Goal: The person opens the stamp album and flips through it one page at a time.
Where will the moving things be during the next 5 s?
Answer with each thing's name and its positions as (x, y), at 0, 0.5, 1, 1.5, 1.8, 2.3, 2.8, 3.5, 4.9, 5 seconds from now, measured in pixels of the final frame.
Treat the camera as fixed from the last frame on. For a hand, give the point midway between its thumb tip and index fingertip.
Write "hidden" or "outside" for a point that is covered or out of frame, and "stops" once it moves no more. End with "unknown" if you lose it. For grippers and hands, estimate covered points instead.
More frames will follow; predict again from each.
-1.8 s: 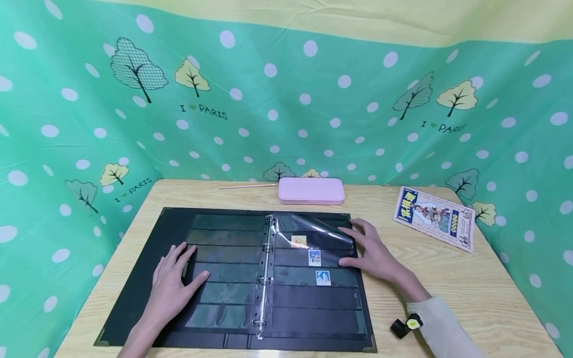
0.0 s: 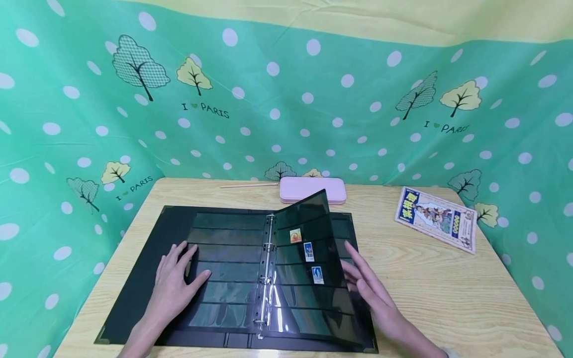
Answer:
black album page with three stamps: (310, 266) (299, 269) (285, 270) (275, 270) (273, 269) (257, 269) (236, 262) (227, 260) (215, 266) (215, 268)
left hand: (198, 262) (219, 257) (246, 261) (251, 258) (249, 258) (226, 250) (201, 239) (187, 237) (170, 246) (170, 248)
right hand: (352, 259) (348, 260) (328, 266) (316, 272) (318, 271) (334, 259) (335, 256) (331, 275) unknown

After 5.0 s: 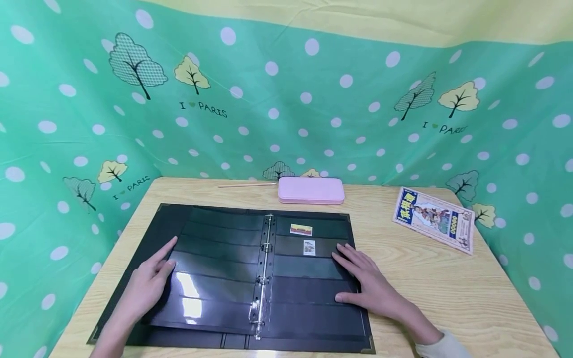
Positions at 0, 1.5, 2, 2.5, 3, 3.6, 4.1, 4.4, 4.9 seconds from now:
left hand: (167, 248) (190, 264) stops
right hand: (329, 275) (332, 272) (338, 251) (340, 240) (339, 241) (338, 243) (337, 243) (343, 238) (351, 256)

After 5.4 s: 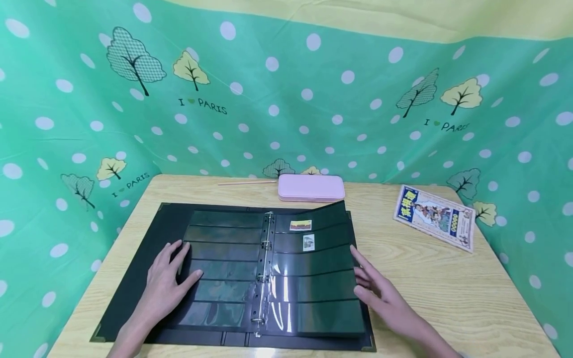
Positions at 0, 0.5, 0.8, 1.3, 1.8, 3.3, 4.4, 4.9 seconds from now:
black album page with yellow and white stamps: (314, 267) (307, 268) (293, 271) (284, 271) (271, 270) (231, 261) (224, 256) (210, 258)
left hand: (190, 260) (199, 258) (216, 258) (251, 265) (255, 266) (193, 243) (183, 228) (164, 231)
right hand: (352, 266) (332, 280) (315, 291) (301, 292) (303, 284) (335, 270) (334, 278) (333, 278)

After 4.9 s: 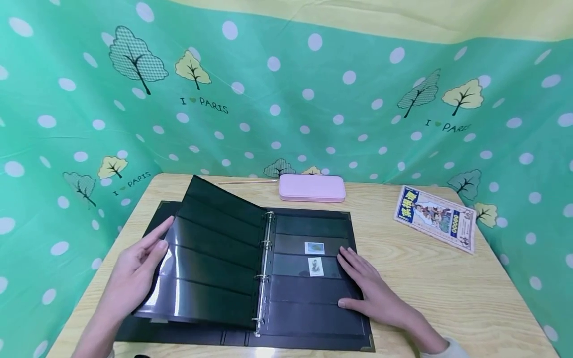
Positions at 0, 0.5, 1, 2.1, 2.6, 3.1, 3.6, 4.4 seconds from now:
left hand: (164, 230) (164, 242) (179, 256) (194, 254) stops
right hand: (333, 278) (334, 278) (333, 278) (334, 278) (336, 269) (340, 247) (339, 249) (336, 253)

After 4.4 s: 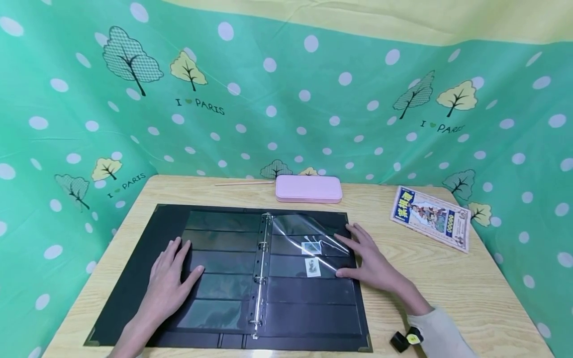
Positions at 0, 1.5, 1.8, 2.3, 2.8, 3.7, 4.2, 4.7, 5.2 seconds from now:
black album page with blue and white stamps: (312, 273) (310, 267) (308, 267) (296, 270) (286, 270) (267, 272) (252, 272) (234, 267) (227, 264)
right hand: (333, 254) (348, 270) (342, 280) (323, 294) (318, 289) (317, 287) (338, 270) (342, 262) (327, 284)

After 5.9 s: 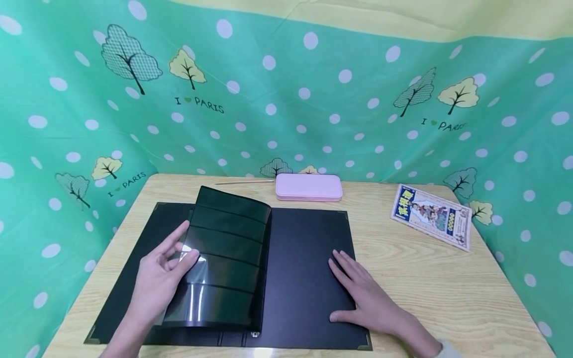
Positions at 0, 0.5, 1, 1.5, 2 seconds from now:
black album page with blue and white stamps: (222, 260) (214, 255) (202, 262) (204, 269) hidden
left hand: (187, 237) (174, 229) (165, 241) (166, 255) unknown

